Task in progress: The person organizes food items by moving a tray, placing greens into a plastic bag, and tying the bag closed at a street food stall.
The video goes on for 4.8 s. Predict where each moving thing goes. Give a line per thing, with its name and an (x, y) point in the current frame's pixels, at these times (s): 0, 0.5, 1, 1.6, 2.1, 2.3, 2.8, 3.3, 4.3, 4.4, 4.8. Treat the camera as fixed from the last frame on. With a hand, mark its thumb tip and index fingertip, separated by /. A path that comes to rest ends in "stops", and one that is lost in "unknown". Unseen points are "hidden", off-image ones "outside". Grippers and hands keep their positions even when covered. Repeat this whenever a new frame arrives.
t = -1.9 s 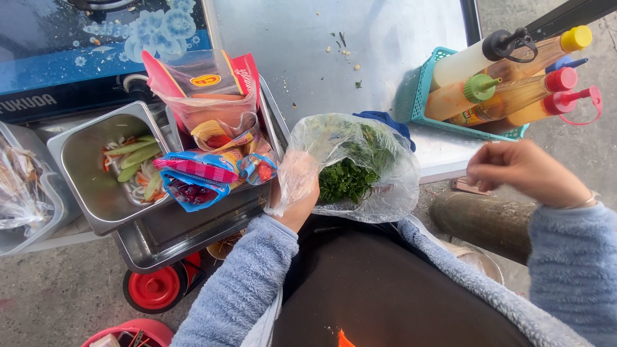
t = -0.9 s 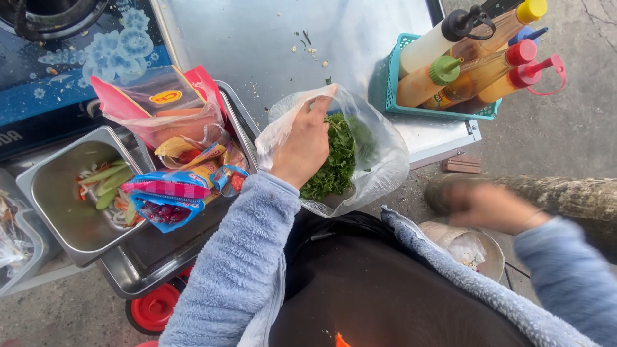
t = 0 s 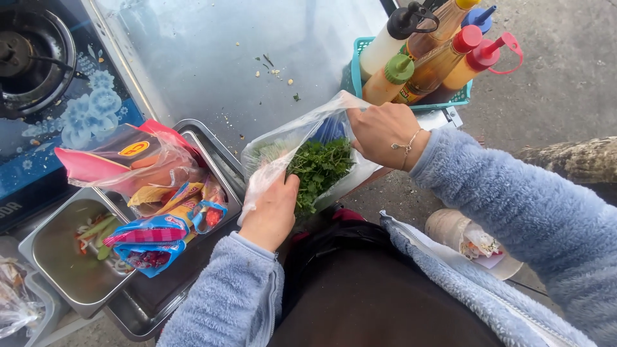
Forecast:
clear plastic bag of green herbs: (313, 164) (307, 177) (309, 163) (318, 167) (330, 172) (323, 174) (322, 194) (280, 236) (238, 299) (238, 312) (325, 318)
left hand: (282, 202)/(288, 196) (276, 205)/(279, 194) (282, 197)/(276, 152) (242, 180)/(237, 163) (283, 184)/(279, 188) (259, 177)/(254, 183) (275, 218)/(262, 176) (340, 263)/(341, 261) (286, 317)/(285, 330) (285, 324)/(287, 342) (324, 320)/(319, 330)
right hand: (355, 141)/(361, 121) (321, 159)/(322, 151) (340, 140)/(342, 128) (370, 209)/(362, 194) (372, 217)/(340, 201) (421, 203)/(398, 199) (468, 157)/(465, 159) (314, 260)/(300, 237) (307, 313)/(300, 311) (321, 328)/(310, 320) (339, 326)/(346, 323)

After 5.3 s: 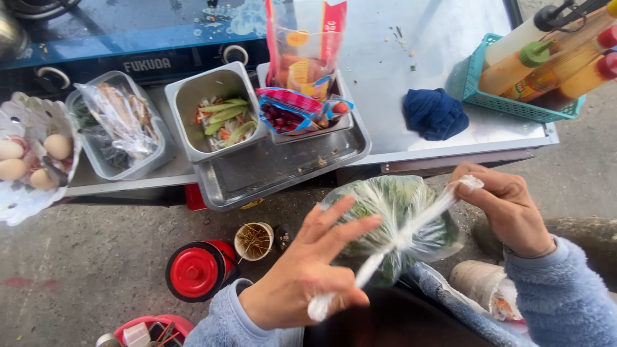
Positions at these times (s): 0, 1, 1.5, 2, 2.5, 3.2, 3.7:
clear plastic bag of green herbs: (393, 227) (196, 262) (166, 251) (176, 242) (50, 296) (25, 214) (113, 122)
left hand: (368, 304)/(343, 301) (124, 275)/(160, 292) (231, 267)/(225, 269) (177, 261)/(169, 258) (57, 277)/(53, 293) outside (62, 184)/(57, 183)
right hand: (455, 186)/(446, 201) (250, 212)/(249, 231) (148, 286)/(174, 279) (204, 255)/(201, 259) (91, 276)/(101, 272) (50, 210)/(66, 214) (126, 129)/(135, 123)

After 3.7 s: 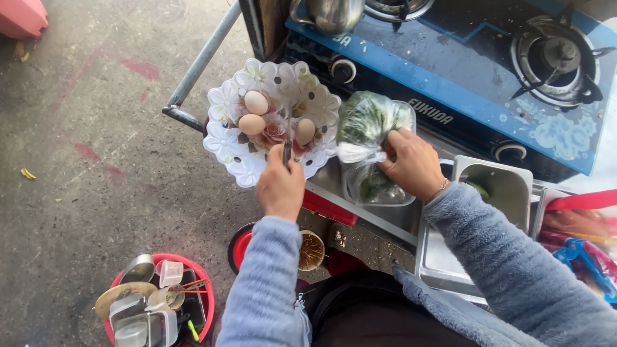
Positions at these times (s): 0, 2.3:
left hand: (293, 165)/(282, 157) (234, 299)/(235, 298)

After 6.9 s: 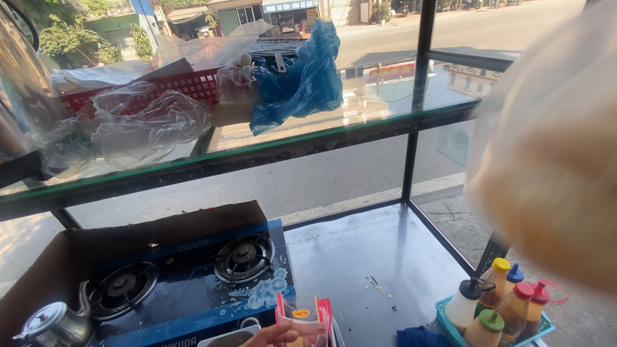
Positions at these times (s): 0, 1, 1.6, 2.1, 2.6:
plastic bag of bread rolls: (550, 169) (415, 263) stops
small tied bag of white powder: (234, 96) (234, 96) (248, 98) (226, 74) (217, 269)
blue plastic bag: (299, 82) (299, 82) (318, 72) stops
left hand: (294, 319)/(319, 329) (234, 91)/(235, 89) (258, 80)/(244, 73) (211, 36)/(205, 31) (206, 223)/(195, 218)
right hand: (562, 47)/(540, 64) (342, 92)/(335, 75) (325, 91)/(326, 83) (330, 68)/(326, 77) (319, 50)/(311, 52)

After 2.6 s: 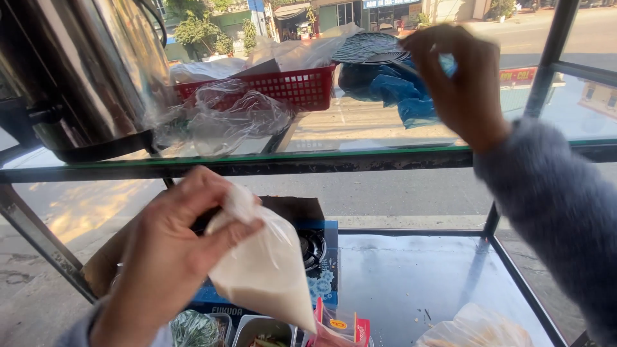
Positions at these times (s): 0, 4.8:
small tied bag of white powder: (262, 265) outside
right hand: (407, 63)/(397, 64) outside

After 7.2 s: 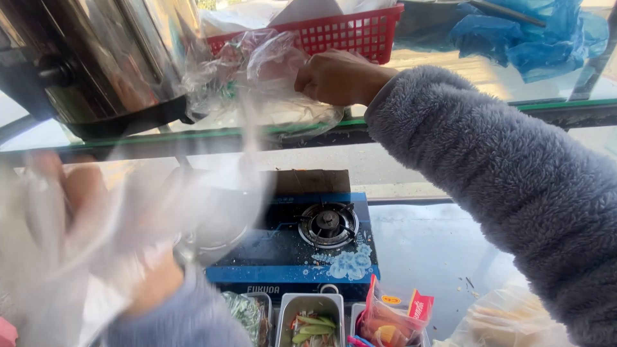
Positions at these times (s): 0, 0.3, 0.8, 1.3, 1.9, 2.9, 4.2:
empty translucent plastic bag: (125, 236) (296, 299) (335, 322) (339, 305) outside (384, 218) (305, 29)
crumpled clear plastic bag: (265, 82) hidden hidden hidden (253, 94) (253, 94) (273, 79)
left hand: (84, 159)/(75, 197) (259, 275)/(270, 274) (326, 293)/(330, 294) (309, 339)/(328, 322) outside/(401, 346) (347, 295)/(355, 235) (276, 55)/(269, 63)
right hand: (303, 87)/(296, 91) (292, 203)/(283, 146) outside/(347, 342) (390, 342)/(384, 332) outside (391, 225)/(380, 218) (313, 43)/outside

